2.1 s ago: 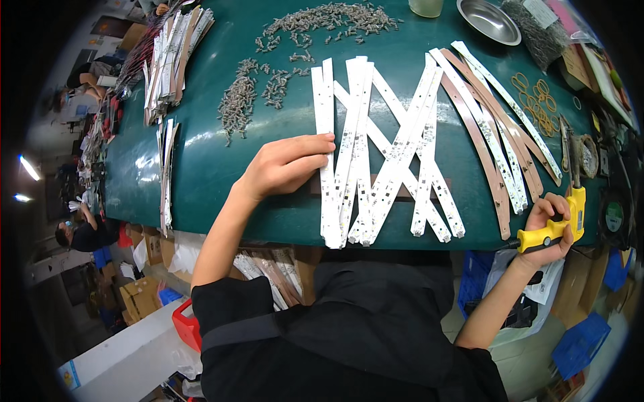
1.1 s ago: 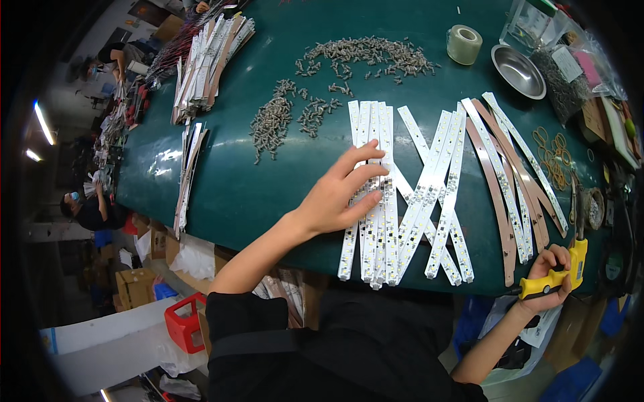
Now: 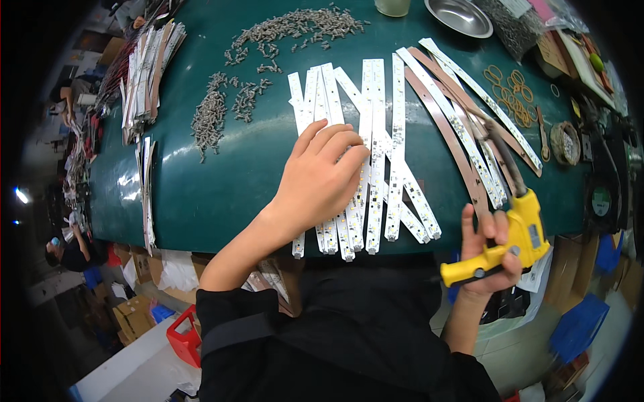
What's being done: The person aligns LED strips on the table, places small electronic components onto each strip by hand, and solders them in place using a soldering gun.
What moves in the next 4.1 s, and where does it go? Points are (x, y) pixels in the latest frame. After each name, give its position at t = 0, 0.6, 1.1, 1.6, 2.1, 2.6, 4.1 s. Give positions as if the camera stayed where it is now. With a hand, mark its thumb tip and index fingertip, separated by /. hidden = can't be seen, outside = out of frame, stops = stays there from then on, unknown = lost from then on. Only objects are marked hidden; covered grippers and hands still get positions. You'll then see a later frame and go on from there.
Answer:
yellow soldering gun: (525, 223) (486, 249) (437, 232) (460, 246) (447, 242) (431, 250) (446, 231)
left hand: (353, 167)/(367, 153) (347, 186)/(356, 172) (346, 194)/(352, 174) (351, 190)/(358, 171) (356, 193)/(357, 175) (359, 182)/(373, 156) (373, 178)/(386, 139)
right hand: (507, 260)/(514, 201) (447, 261)/(505, 227) (411, 240)/(461, 220) (424, 244)/(481, 239) (416, 242)/(470, 242) (386, 259)/(448, 243) (419, 240)/(471, 219)

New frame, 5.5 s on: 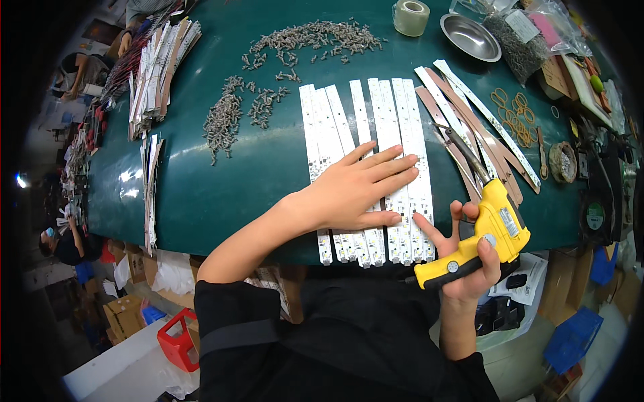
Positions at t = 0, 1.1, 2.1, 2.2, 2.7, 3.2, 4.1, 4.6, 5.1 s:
yellow soldering gun: (497, 213) (450, 214) (468, 211) (471, 210) (475, 212) (483, 218) (442, 281) (441, 278) (454, 282)
white LED strip: (315, 171) (313, 171) (308, 172) (303, 178) stops
white LED strip: (328, 171) (328, 170) (318, 172) (315, 177) stops
left hand: (395, 216)/(415, 170) (329, 217)/(328, 157) (361, 226)/(374, 168) (356, 215)/(367, 155) (356, 214)/(372, 155) unknown
right hand: (482, 245)/(482, 193) (434, 262)/(428, 192) (446, 261)/(446, 193) (451, 259)/(449, 194) (457, 260)/(455, 192) (468, 266)/(460, 200) (417, 327)/(437, 237) (414, 320)/(436, 236) (423, 322)/(450, 240)

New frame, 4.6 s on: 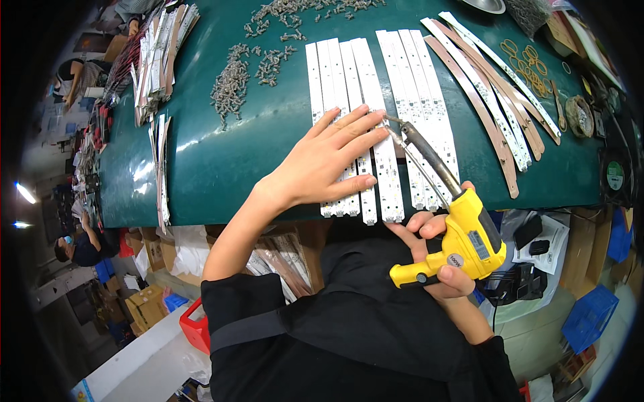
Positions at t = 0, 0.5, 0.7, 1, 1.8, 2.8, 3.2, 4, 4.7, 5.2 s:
yellow soldering gun: (470, 225) (485, 227) (467, 224) (430, 235) (452, 232) (542, 199) (535, 158) (521, 170) (512, 167) (492, 154)
left hand: (367, 177)/(383, 130) (369, 176)/(378, 134) (371, 174)/(378, 138) (366, 171)/(371, 140) (367, 163)/(378, 117) (358, 142)/(356, 88) (369, 147)/(364, 98) (264, 69)/(268, 58) (301, 46)/(295, 42) (289, 90)/(288, 85)
right hand: (445, 271)/(460, 183) (455, 273)/(477, 183) (428, 255)/(476, 182) (386, 248)/(439, 206) (408, 254)/(474, 196) (515, 253)/(523, 168) (524, 208)/(510, 146) (508, 225)/(490, 150) (496, 202)/(467, 133) (464, 187)/(429, 130)

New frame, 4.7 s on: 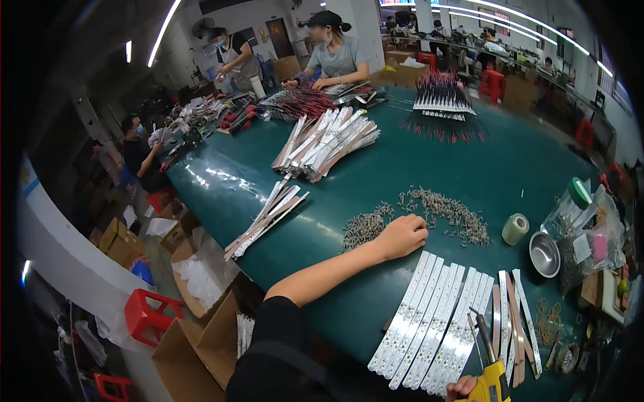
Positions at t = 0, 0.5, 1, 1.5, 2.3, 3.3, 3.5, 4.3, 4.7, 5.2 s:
yellow soldering gun: (492, 382) (486, 372) (472, 388) (456, 377) (441, 360) (432, 358) (432, 357) (457, 363) (462, 368) (459, 369)
small grey electronic component: hidden hidden hidden hidden hidden hidden hidden hidden (379, 246) (393, 272)
left hand: (424, 242)/(423, 238) (401, 271)/(402, 267) (391, 300)/(392, 294) (394, 299)/(396, 294) (398, 301)/(400, 297) (395, 302)/(400, 296) (395, 302)/(399, 296) (390, 291)/(394, 284) (375, 250)/(375, 243) (401, 297)/(406, 293)
right hand: (473, 397)/(479, 357) (461, 383)/(462, 348) outside/(471, 370) (436, 393)/(457, 359) (417, 373)/(441, 345) (406, 372)/(438, 341) (405, 372)/(433, 342) (432, 378)/(452, 351) (437, 383)/(458, 357) (435, 384)/(457, 357)

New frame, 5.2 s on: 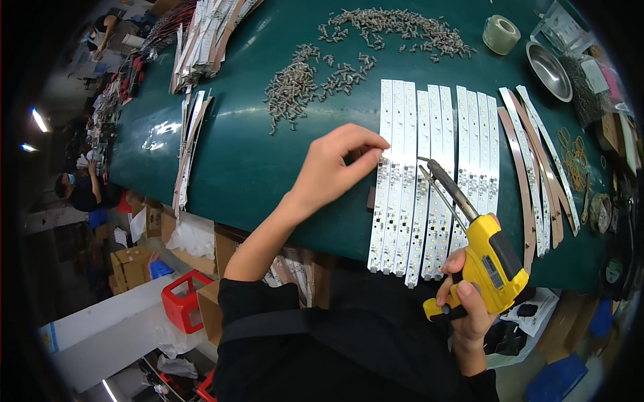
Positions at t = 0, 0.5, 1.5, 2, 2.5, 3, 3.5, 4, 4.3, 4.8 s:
yellow soldering gun: (491, 249) (485, 248) (476, 241) (476, 242) (468, 240) (467, 239) (463, 238) stops
white LED strip: (383, 174) (362, 169) stops
small grey electronic component: (352, 125) (389, 160) stops
left hand: (374, 155)/(379, 147) (381, 165)/(384, 154) (385, 160)/(387, 153) (385, 160)/(386, 155) stops
right hand: (463, 281)/(483, 226) (458, 280)/(471, 227) (448, 274)/(463, 220) (448, 275)/(464, 218) (439, 270)/(455, 217) (436, 268)/(462, 210) (433, 266)/(457, 210) (436, 268)/(454, 216) stops

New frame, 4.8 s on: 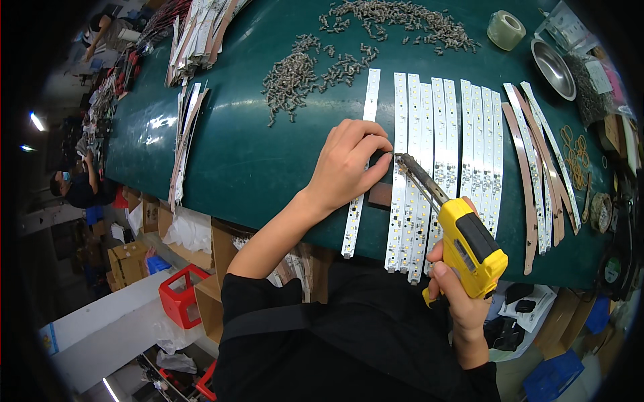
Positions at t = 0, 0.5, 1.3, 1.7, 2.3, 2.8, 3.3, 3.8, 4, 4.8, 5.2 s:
yellow soldering gun: (466, 236) (488, 241) (504, 246) (504, 249) (508, 250) (510, 251) (502, 253) (495, 249) (494, 249) stops
white LED strip: (399, 172) (399, 172) (399, 172) (399, 172) (400, 171) (366, 163) stops
small grey electronic component: hidden hidden hidden hidden hidden hidden (384, 156) (406, 153) (408, 154) stops
right hand: (437, 266)/(455, 214) (456, 273)/(476, 217) (477, 277)/(501, 219) (476, 278)/(497, 222) (479, 279)/(495, 230) (481, 282)/(500, 228) (476, 284)/(494, 229) (465, 281)/(488, 222) (463, 279)/(492, 220) (464, 278)/(488, 219) (460, 278)/(480, 222)

